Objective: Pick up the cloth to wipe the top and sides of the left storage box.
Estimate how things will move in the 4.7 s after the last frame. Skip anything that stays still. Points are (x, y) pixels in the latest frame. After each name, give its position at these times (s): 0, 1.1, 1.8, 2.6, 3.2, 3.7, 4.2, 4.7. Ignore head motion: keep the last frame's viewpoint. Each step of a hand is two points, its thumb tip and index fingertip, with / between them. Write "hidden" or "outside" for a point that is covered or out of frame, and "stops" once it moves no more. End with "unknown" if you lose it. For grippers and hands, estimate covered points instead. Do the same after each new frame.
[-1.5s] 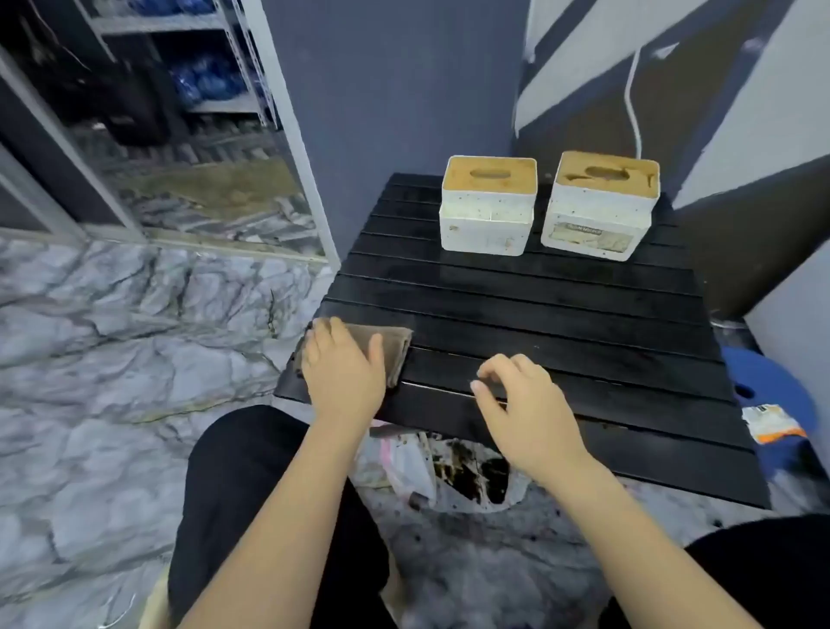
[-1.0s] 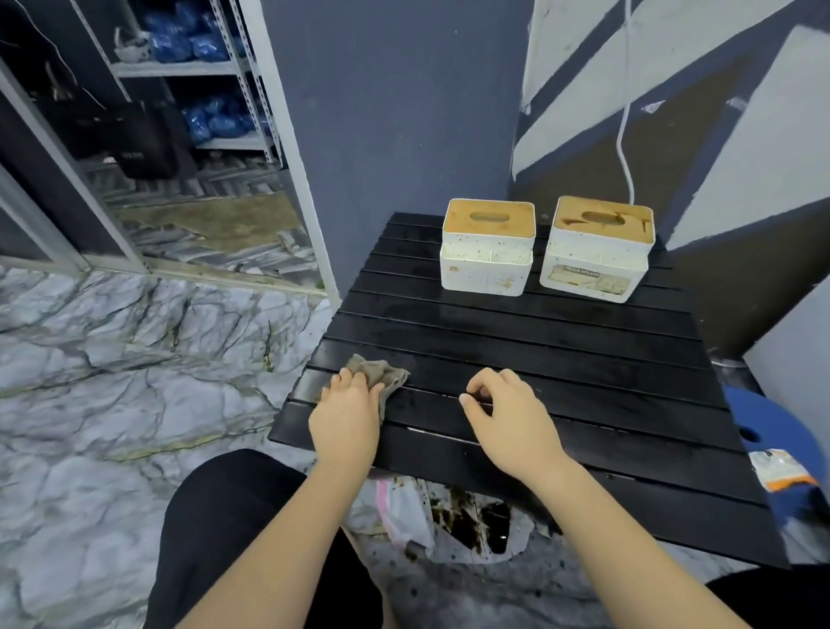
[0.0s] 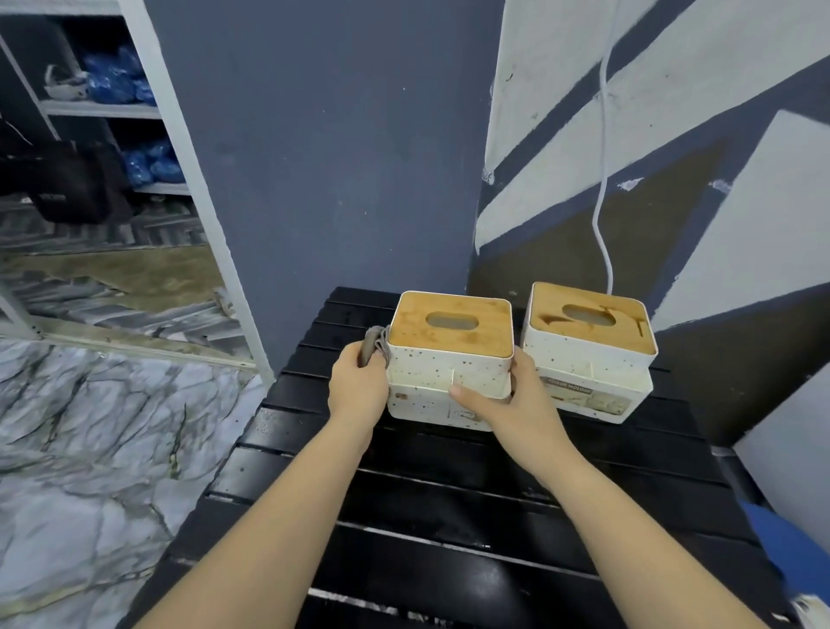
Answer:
gray-brown cloth: (373, 345) (484, 403) (584, 553) (447, 529) (480, 461) (446, 468) (568, 489) (578, 482)
white storage box with wooden lid and deer print: (450, 359) (478, 558) (450, 519) (478, 546) (491, 557) (469, 554) (463, 572) (439, 544)
left hand: (376, 347)/(385, 349) (489, 366)/(488, 366) (565, 591)/(615, 532) (436, 579)/(442, 480) (484, 465)/(470, 408) (456, 467)/(417, 396) (576, 490)/(561, 406) (579, 504)/(564, 441)
right hand: (450, 385)/(480, 341) outside/(561, 477) (501, 593)/(546, 480) (492, 619)/(554, 471) (489, 627)/(555, 474) outside/(552, 469) (487, 626)/(549, 472) (488, 627)/(558, 467)

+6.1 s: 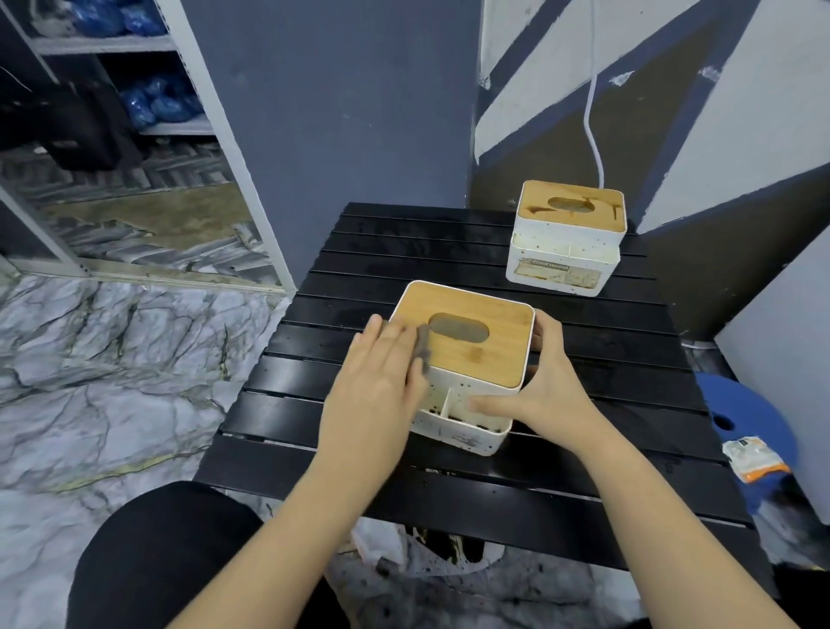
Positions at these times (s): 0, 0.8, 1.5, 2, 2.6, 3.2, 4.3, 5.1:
gray-brown cloth: (420, 346) (376, 316) (481, 312) (481, 309) (502, 375) (415, 311) (345, 321) (399, 296)
white storage box with wooden lid and deer print: (456, 363) (443, 352) (466, 385) (452, 387) (416, 346) (447, 368) (454, 373) (444, 371)
left hand: (413, 362)/(408, 332) (396, 337)/(404, 299) (477, 302)/(494, 276) (521, 319)/(488, 262) (539, 382)/(541, 366) (435, 308)/(436, 280) (474, 304)/(451, 276) (413, 303)/(393, 282)
right hand: (464, 411)/(512, 309) (443, 309)/(465, 284) (473, 417)/(520, 354) (470, 406)/(475, 301) (474, 395)/(488, 315) (462, 418)/(479, 306) (461, 421)/(481, 307) (453, 422)/(488, 309)

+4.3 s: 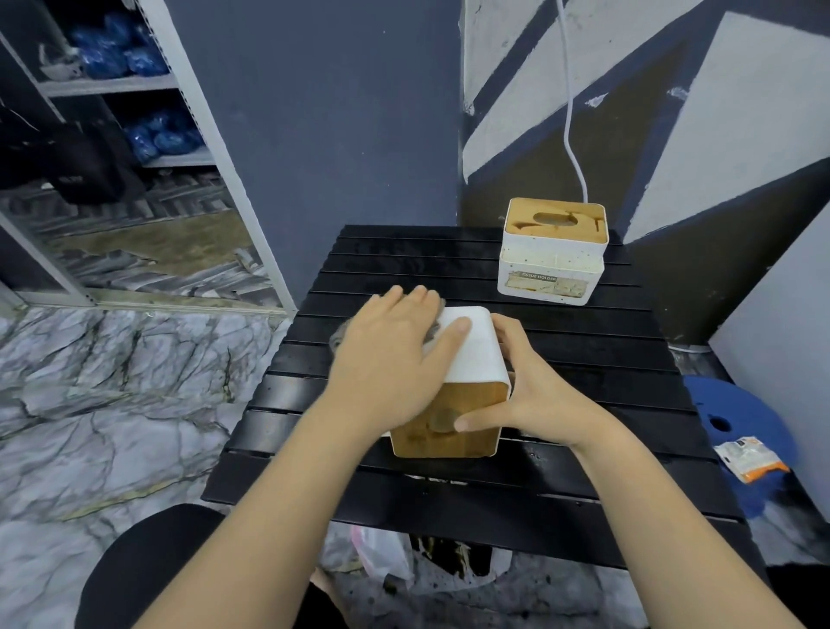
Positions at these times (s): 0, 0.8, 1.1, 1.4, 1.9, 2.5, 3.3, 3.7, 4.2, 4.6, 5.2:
gray-brown cloth: (342, 337) (393, 312) (432, 369) (504, 335) (397, 307) (385, 285) (455, 348) (436, 355) (479, 371) (403, 345) (478, 322)
white storage box with wooden lid and deer print: (447, 383) (439, 381) (409, 373) (399, 367) (438, 381) (435, 380) (450, 385) (444, 386) (415, 374) (435, 382) (421, 382)
left hand: (461, 316)/(441, 291) (405, 318)/(387, 299) (525, 354)/(489, 324) (530, 354)/(529, 312) (408, 297)/(408, 290) (365, 259)/(385, 248) (480, 356)/(466, 304) (459, 371)/(446, 324) (506, 381)/(508, 341) (398, 354)/(412, 322) (518, 325)/(476, 287)
right hand: (455, 428)/(471, 319) (448, 429)/(477, 320) (463, 397)/(476, 347) (452, 408)/(464, 327) (450, 430)/(479, 322) (437, 428)/(478, 302) (439, 410)/(474, 315) (440, 415)/(472, 313) (443, 402)/(479, 316) (438, 414)/(476, 315) (445, 416)/(475, 320)

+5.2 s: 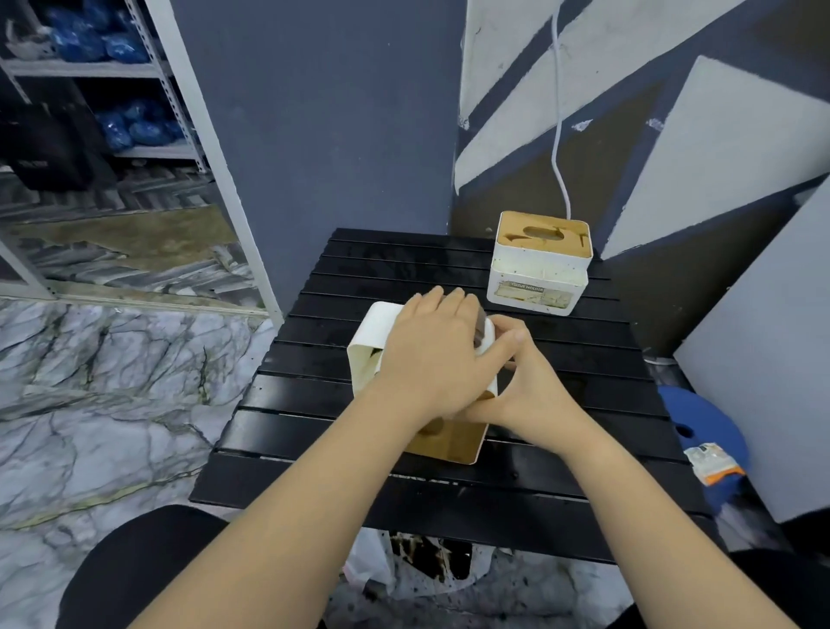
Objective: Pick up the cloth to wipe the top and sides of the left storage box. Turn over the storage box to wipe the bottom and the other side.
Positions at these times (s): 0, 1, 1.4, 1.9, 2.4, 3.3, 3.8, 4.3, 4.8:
gray-brown cloth: (479, 327) (463, 373) (486, 401) (497, 295) (433, 356) (484, 341) (463, 362) (499, 345) (501, 330)
white storage box with wooden lid and deer print: (421, 383) (427, 383) (439, 382) (470, 337) (517, 356) (460, 377) (453, 375) (463, 378) (462, 380)
left hand: (519, 330)/(476, 294) (431, 382)/(452, 306) (445, 434)/(464, 296) (505, 375)/(481, 279) (477, 393)/(436, 320) (470, 428)/(423, 339) (459, 419)/(423, 336) stops
right hand: (445, 416)/(475, 325) (457, 397)/(474, 325) (476, 423)/(495, 372) (494, 289)/(500, 245) (419, 356)/(424, 306) (497, 329)/(492, 309) (447, 361)/(463, 336) (484, 339)/(499, 320) (481, 329)/(478, 308)

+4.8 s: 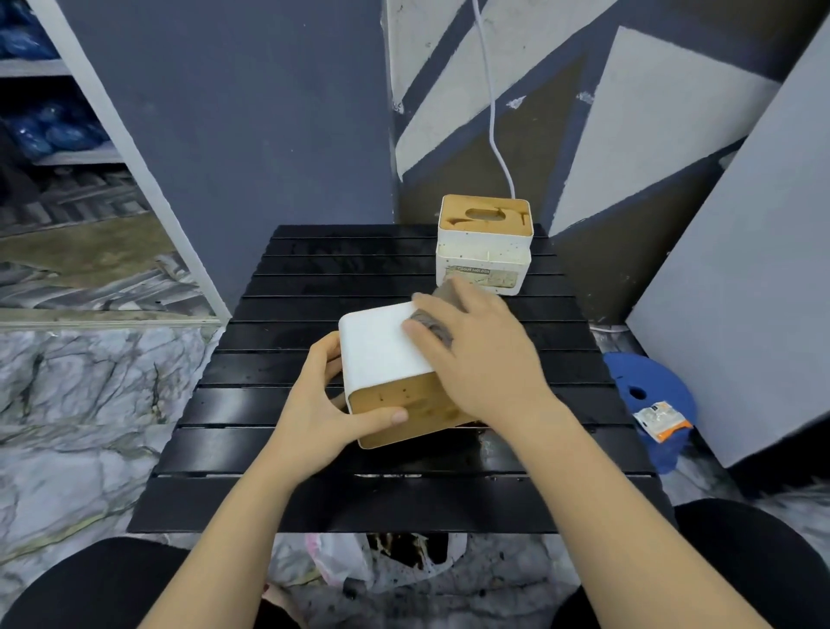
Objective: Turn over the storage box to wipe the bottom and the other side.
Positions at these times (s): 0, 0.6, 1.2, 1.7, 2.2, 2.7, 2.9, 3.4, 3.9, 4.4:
gray-brown cloth: (437, 318) (476, 297) (496, 298) (399, 320) (345, 340) (419, 347) (339, 369) (378, 408) (366, 387) (395, 379)
white storage box with wooden lid and deer print: (402, 372) (423, 369) (442, 349) (391, 372) (442, 352) (389, 379) (439, 351) (414, 352) (422, 346) (441, 360)
left hand: (404, 418)/(357, 330) (453, 409)/(401, 260) (452, 397)/(406, 297) (409, 420)/(358, 343) (405, 430)/(365, 349) (404, 442)/(358, 360) (388, 433)/(379, 378) (400, 441)/(360, 359) (395, 436)/(366, 366) (416, 441)/(422, 294)
right hand: (415, 319)/(414, 297) (452, 289)/(448, 251) (501, 279)/(481, 256) (377, 314)/(374, 273) (328, 356)/(337, 325) (418, 345)/(416, 328) (314, 381)/(335, 335) (359, 439)/(340, 401) (328, 409)/(328, 366) (410, 421)/(454, 282)

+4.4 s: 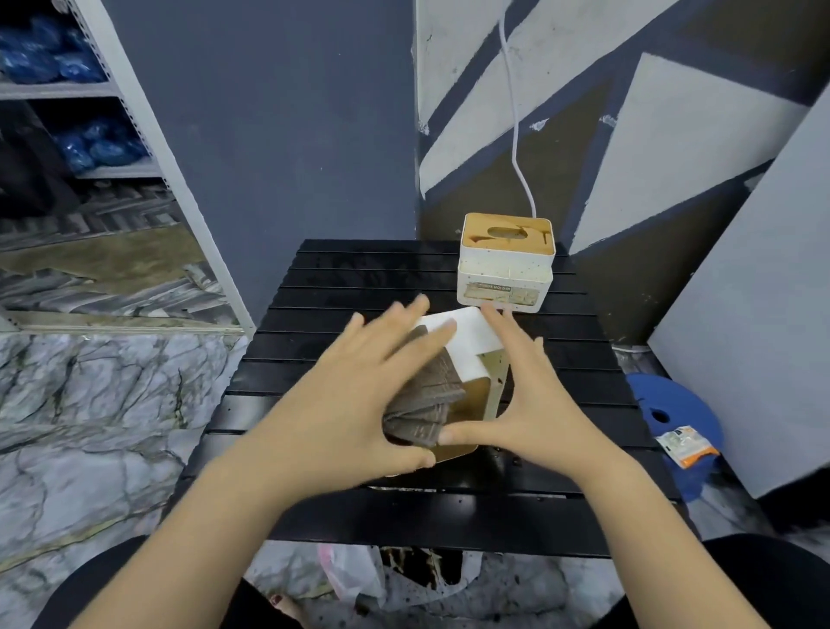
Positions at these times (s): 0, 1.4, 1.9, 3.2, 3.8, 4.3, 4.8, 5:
gray-brown cloth: (423, 393) (432, 381) (389, 340) (450, 345) (453, 382) (499, 367) (370, 403) (386, 406)
white storage box with wooden lid and deer print: (467, 376) (429, 390) (437, 397) (469, 404) (458, 408) (435, 404) (441, 407) (442, 407)
left hand: (441, 455)/(451, 311) (463, 428)/(449, 376) (415, 349)/(394, 311) (496, 359)/(425, 320) (441, 393)/(444, 350) (518, 380)/(505, 327) (382, 436)/(361, 383) (398, 437)/(378, 391)
right hand: (436, 435)/(480, 300) (437, 446)/(476, 350) (416, 436)/(462, 320) (458, 467)/(492, 363) (455, 470)/(495, 361) (455, 456)/(499, 352) (453, 472)/(495, 360) (453, 472)/(493, 360)

